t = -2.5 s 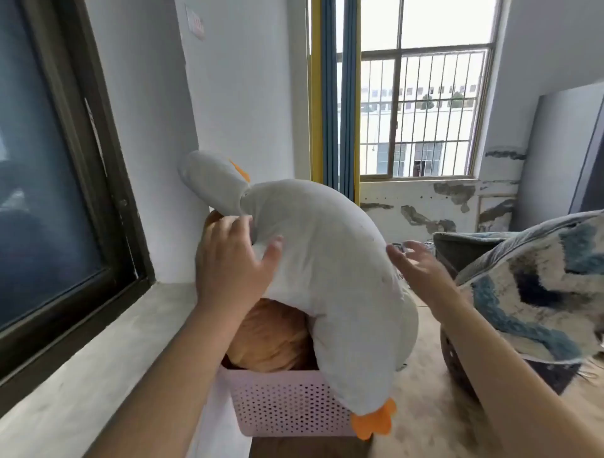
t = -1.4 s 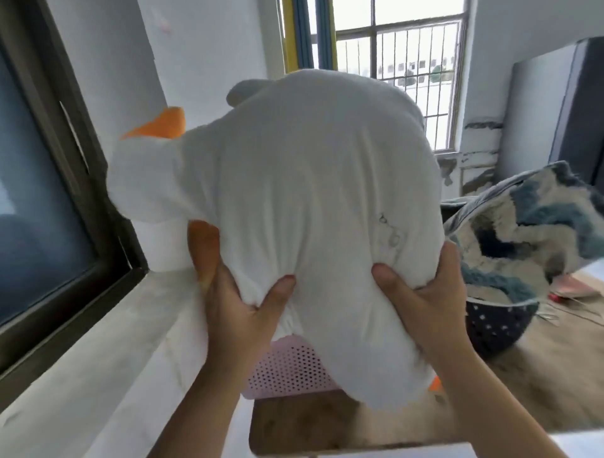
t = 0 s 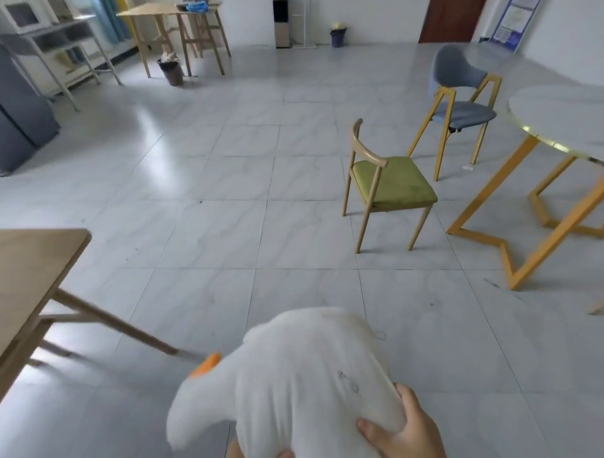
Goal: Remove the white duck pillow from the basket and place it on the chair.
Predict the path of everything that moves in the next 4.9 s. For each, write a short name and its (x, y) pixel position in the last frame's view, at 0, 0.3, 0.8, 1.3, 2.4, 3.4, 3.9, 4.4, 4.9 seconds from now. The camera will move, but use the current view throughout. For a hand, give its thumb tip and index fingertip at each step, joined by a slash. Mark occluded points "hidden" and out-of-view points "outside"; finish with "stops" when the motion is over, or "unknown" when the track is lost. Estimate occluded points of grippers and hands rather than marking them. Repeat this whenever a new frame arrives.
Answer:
white duck pillow: (307, 387) (357, 242) (466, 163) (465, 116) (406, 118) (433, 109) (437, 147) (434, 166) (413, 124)
right hand: (346, 432)/(376, 383) (379, 276)/(409, 267) (486, 182)/(508, 182) (482, 119)/(499, 124) (425, 131)/(420, 136) (435, 106)/(444, 107) (426, 140)/(421, 146) (433, 168)/(436, 162) (422, 137)/(432, 133)

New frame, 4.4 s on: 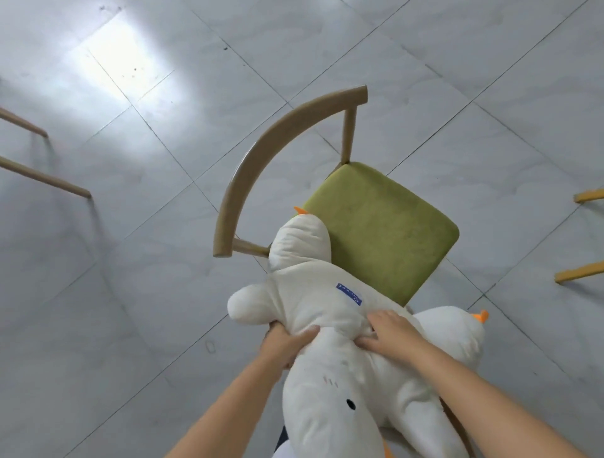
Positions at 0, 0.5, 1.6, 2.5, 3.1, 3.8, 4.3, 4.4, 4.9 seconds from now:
white duck pillow: (340, 340) (384, 241) (338, 233) (338, 241) (338, 246) (331, 253) (330, 253) (332, 244) (357, 192)
left hand: (318, 328)/(293, 320) (370, 208)/(373, 190) (304, 223)/(266, 235) (290, 214)/(257, 233) (309, 201)/(286, 206) (343, 289)/(297, 276) (321, 312)/(286, 300) (315, 310)/(282, 294) (236, 386)/(219, 367)
right hand: (351, 335)/(370, 335) (392, 272)/(402, 297) (338, 164)/(361, 143) (334, 173)/(356, 146) (314, 182)/(312, 168) (374, 211)/(381, 178) (367, 219)/(380, 182) (365, 216)/(377, 179) (298, 301)/(294, 262)

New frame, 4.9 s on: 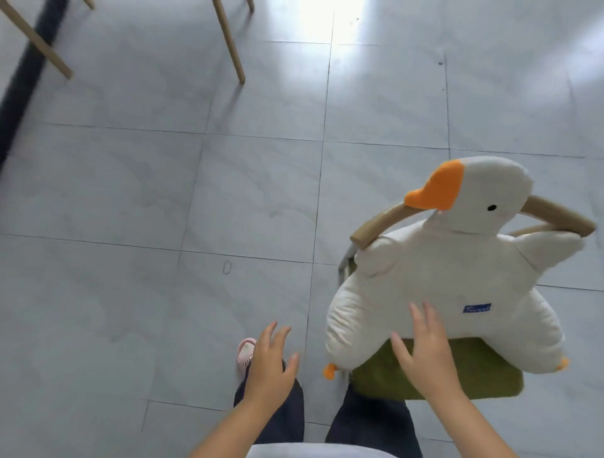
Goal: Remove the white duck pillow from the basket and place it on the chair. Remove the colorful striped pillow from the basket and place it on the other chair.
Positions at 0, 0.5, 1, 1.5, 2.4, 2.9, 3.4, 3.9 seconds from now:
left hand: (294, 347)/(288, 319) (25, 389)/(11, 356) outside outside outside outside outside outside
right hand: (390, 334)/(410, 303) (60, 316)/(84, 270) outside outside outside outside outside outside

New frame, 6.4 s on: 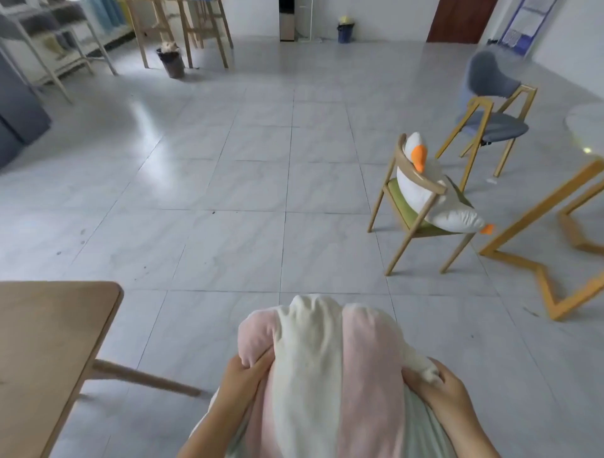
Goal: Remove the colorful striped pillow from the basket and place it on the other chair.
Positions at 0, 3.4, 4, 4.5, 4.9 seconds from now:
pastel striped pillow: (335, 387) (550, 60) (509, 78) (495, 86) (497, 86)
left hand: (284, 347)/(280, 362) (530, 61)/(526, 63) (497, 79)/(493, 80) (490, 94)/(477, 95) unknown
right hand: (404, 379)/(404, 367) (571, 57)/(569, 66) (511, 77)/(508, 79) (503, 78)/(491, 85) (498, 82)/(494, 86)

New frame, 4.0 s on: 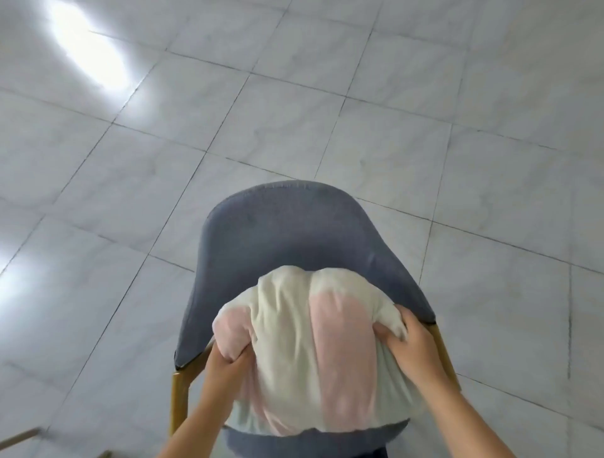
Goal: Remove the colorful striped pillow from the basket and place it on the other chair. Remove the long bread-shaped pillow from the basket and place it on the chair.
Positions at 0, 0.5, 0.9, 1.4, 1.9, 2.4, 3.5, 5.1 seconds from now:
pastel striped pillow: (316, 354) (306, 317) (308, 323) (306, 300) (301, 307) (298, 304) (300, 308) hidden
left hand: (260, 340)/(250, 332) (273, 338)/(245, 314) unknown
right hand: (372, 318)/(379, 303) (326, 317)/(344, 272) (337, 298)/(342, 288) (327, 268)/(333, 263) (315, 268)/(335, 262) (306, 294)/(308, 278) (322, 331)/(345, 295) outside

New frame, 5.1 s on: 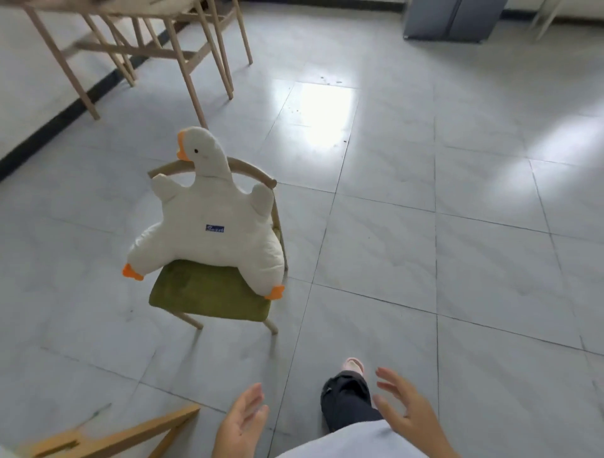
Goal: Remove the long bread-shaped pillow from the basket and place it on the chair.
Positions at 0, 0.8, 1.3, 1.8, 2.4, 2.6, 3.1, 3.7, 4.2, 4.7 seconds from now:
left hand: (272, 413)/(268, 393) (330, 107)/(328, 102) (289, 78)/(281, 81) (178, 74)/(168, 69) (68, 73)/(62, 72) (28, 55)/(21, 62) outside outside outside outside
right hand: (361, 398)/(367, 369) (374, 76)/(377, 87) (313, 37)/(313, 49) (194, 27)/(193, 36) (79, 17)/(80, 23) (46, 35)/(40, 27) (11, 31)/(4, 19) outside outside outside

